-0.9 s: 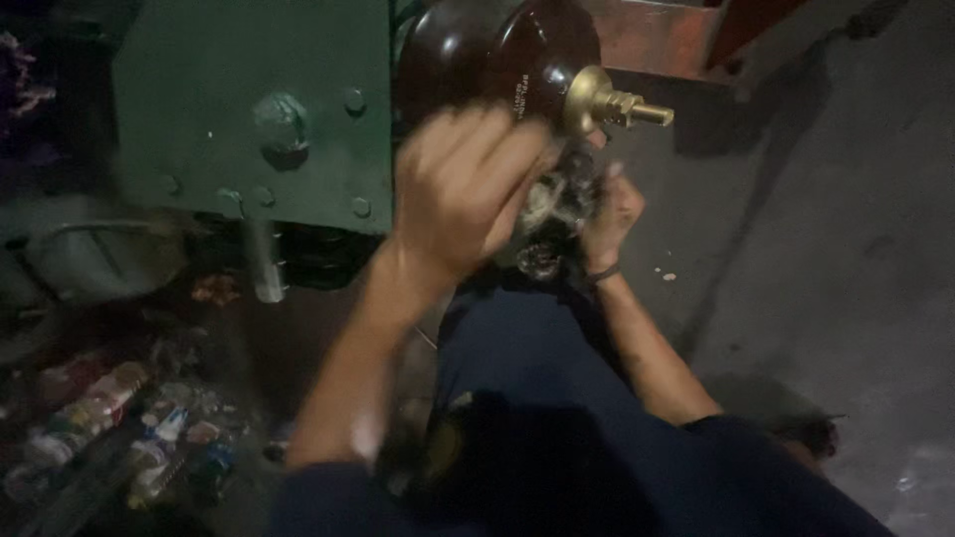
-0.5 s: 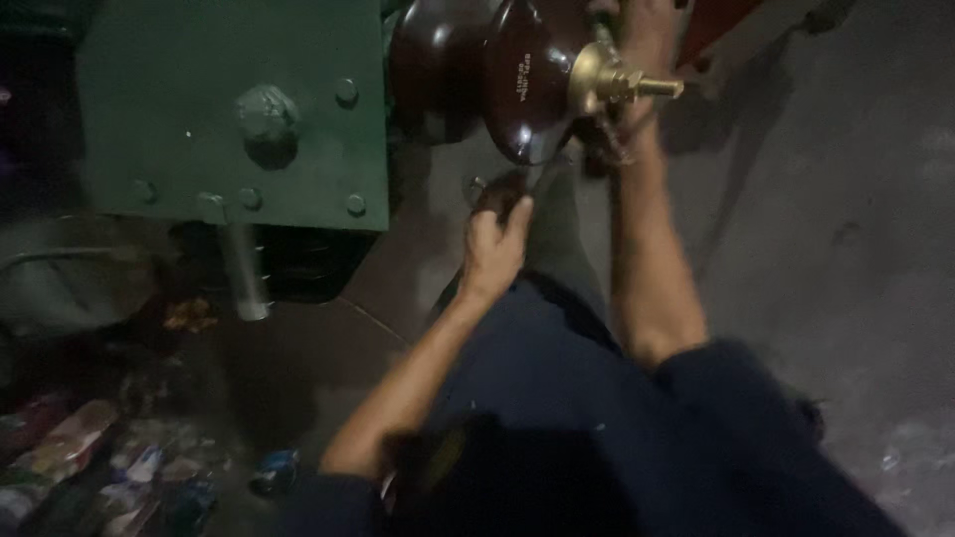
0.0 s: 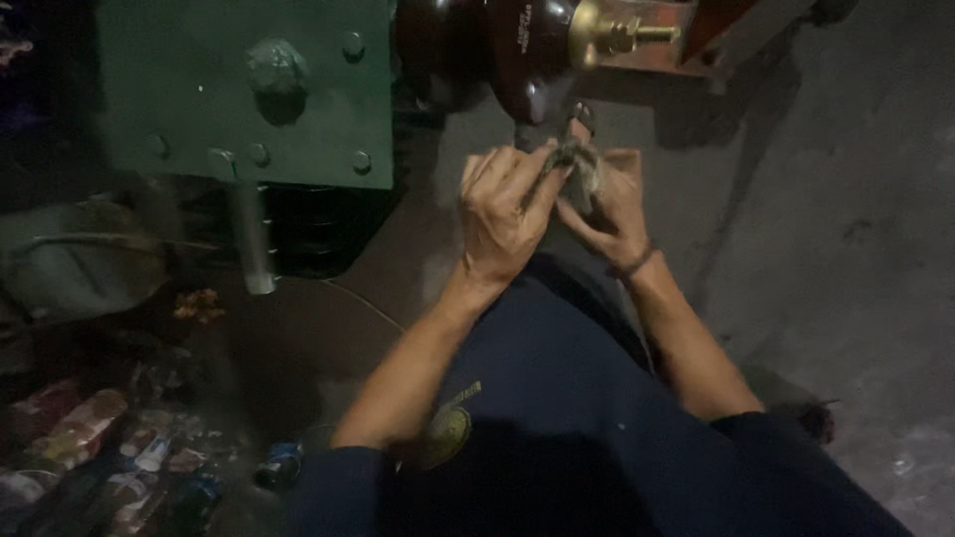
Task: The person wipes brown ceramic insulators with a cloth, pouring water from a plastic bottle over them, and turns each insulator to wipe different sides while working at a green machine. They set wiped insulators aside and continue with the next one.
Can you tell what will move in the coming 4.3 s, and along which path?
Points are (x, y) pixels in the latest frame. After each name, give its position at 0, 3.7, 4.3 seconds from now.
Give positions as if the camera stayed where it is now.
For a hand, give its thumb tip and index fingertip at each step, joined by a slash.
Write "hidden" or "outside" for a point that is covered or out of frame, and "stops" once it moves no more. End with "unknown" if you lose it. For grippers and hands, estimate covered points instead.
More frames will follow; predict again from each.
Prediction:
dirty patterned cloth rag: (579, 167) (479, 72) (432, 49)
left hand: (553, 173)/(547, 150) (419, 49)/(412, 39) (415, 45)/(395, 53)
right hand: (568, 178)/(581, 147) outside outside

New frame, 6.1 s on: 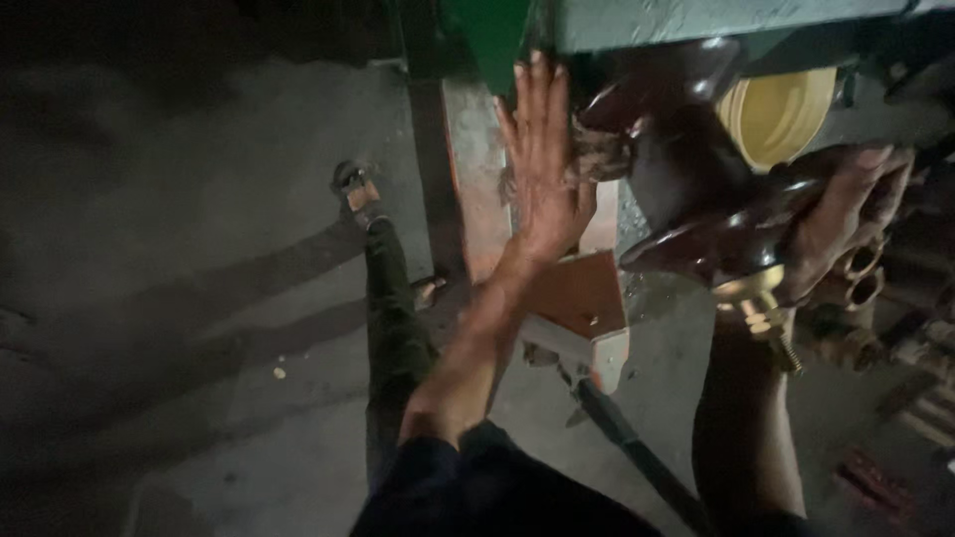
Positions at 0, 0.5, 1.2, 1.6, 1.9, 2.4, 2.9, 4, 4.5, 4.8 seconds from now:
dirty patterned cloth rag: (597, 154) (566, 170) (615, 206) (651, 221) (651, 197) (601, 288) (560, 332) (477, 231) (567, 230) (614, 230)
left hand: (609, 104)/(588, 25) (639, 246)/(651, 186) (633, 282)/(675, 194) (647, 271)/(648, 191) (664, 256)/(674, 172) (583, 298)/(579, 270) (493, 303)/(485, 270) (570, 240)/(610, 247) (642, 188)/(680, 187) (607, 190)/(640, 181)
right hand: (778, 235)/(848, 183) (780, 239)/(843, 184) (768, 255)/(817, 196) (768, 257)/(812, 198) (757, 278)/(793, 220) (606, 317)/(614, 282) (472, 309)/(472, 284) (554, 207)/(553, 208) (555, 218)/(551, 214) (561, 238)/(560, 233)

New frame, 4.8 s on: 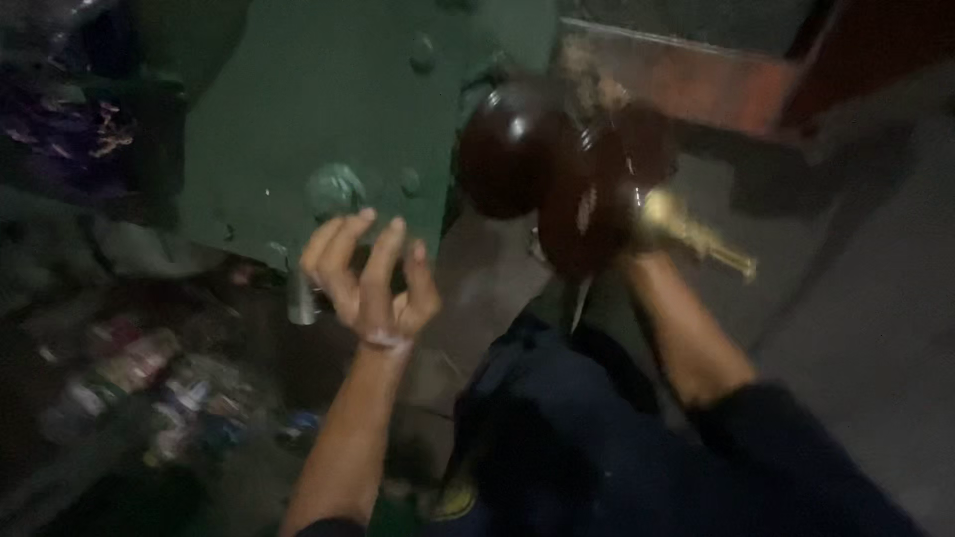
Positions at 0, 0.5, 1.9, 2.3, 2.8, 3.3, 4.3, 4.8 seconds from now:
dirty patterned cloth rag: (589, 82) (650, 46) outside (585, 69) (540, 218) (563, 260) (539, 88) (524, 89)
left hand: (413, 237)/(401, 224) (437, 256)/(425, 241) (434, 217)/(432, 203) (424, 207)/(422, 203) (438, 215)/(427, 198) (539, 304)/(531, 280) (529, 156)/(528, 134) (569, 129)/(552, 70)
right hand: (545, 174)/(559, 153) (548, 153)/(555, 112) (576, 119)/(588, 90) (568, 81)/(589, 19) (549, 168)/(566, 151) (577, 244)/(591, 233) (859, 15)/(865, 25) outside/(864, 10)

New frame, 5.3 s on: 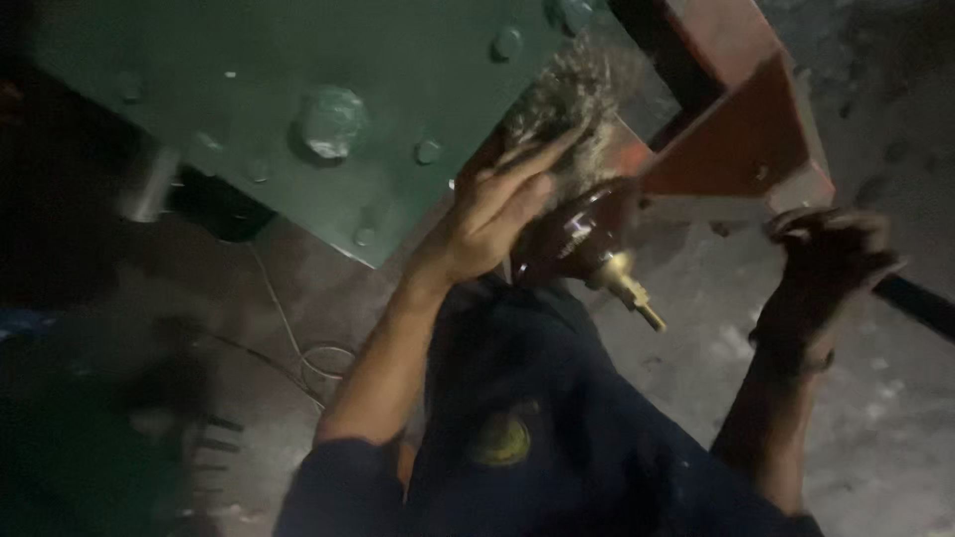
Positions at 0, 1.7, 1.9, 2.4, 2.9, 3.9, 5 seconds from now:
dirty patterned cloth rag: (570, 104) (476, 258) (466, 250) (537, 122) (492, 190) (545, 184) (508, 203)
left hand: (608, 180)/(633, 149) (506, 249)/(489, 236) (465, 247)/(445, 222) (551, 174)/(551, 143) (512, 197)/(485, 155) (603, 184)/(603, 178) (507, 191)/(488, 174)
right hand: (854, 246)/(795, 216) (487, 221)/(487, 199) (489, 247)/(463, 243) (613, 216)/(616, 198) (602, 221)/(605, 204) (674, 96)/(676, 83) (522, 221)/(529, 197)

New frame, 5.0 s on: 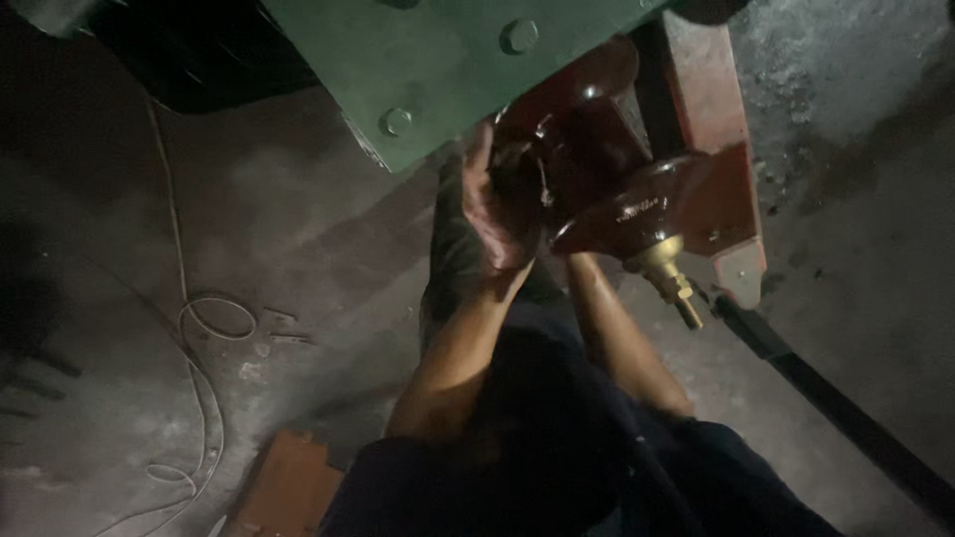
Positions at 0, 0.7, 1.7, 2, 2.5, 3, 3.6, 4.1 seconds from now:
dirty patterned cloth rag: (518, 179) (617, 111) (626, 118) (533, 129) (524, 140) (472, 145) (574, 134) (663, 125)
left hand: (521, 165)/(507, 141) (687, 132)/(724, 108) (577, 170)/(609, 89) (675, 229)/(720, 120) (558, 214)/(563, 167) (589, 201)/(591, 172) (521, 268)/(521, 266) (510, 246)/(507, 228)
right hand: (527, 203)/(536, 183) (629, 221)/(631, 218) (634, 261)/(642, 262) (635, 253)/(645, 245) (585, 230)/(565, 215) (541, 242)/(524, 223) (602, 184)/(583, 180) (609, 172)/(675, 112)

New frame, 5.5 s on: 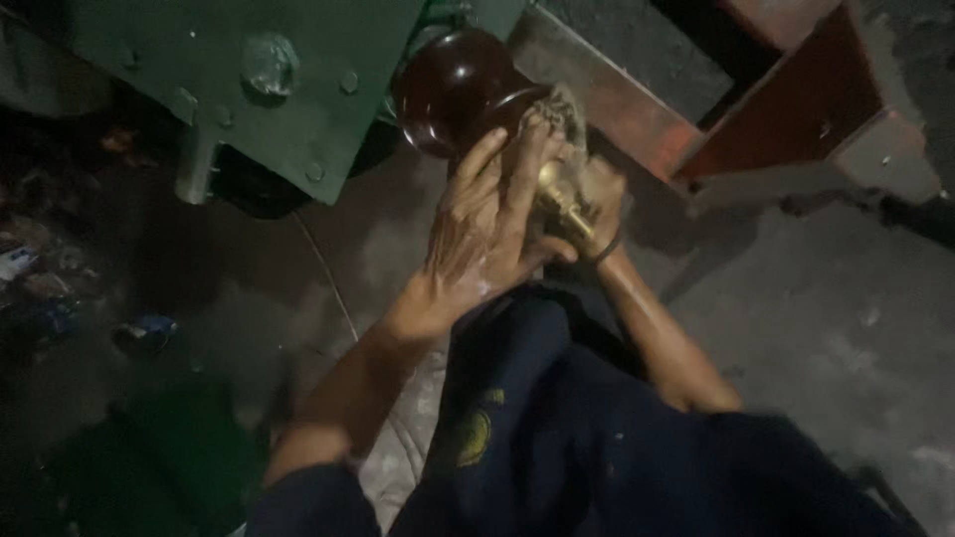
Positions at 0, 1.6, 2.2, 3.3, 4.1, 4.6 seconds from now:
dirty patterned cloth rag: (564, 127) (514, 227) (549, 262) (549, 131) (494, 45) outside
left hand: (572, 246)/(537, 124) (547, 127)/(568, 98) (489, 248)/(484, 232) (435, 183)/(415, 111) (449, 177)/(431, 138) (452, 196)/(456, 170)
right hand: (578, 134)/(572, 115) (518, 248)/(529, 230) (669, 297)/(668, 280) (523, 170)/(520, 85) (491, 111)/(507, 23) (551, 62)/(562, 35)

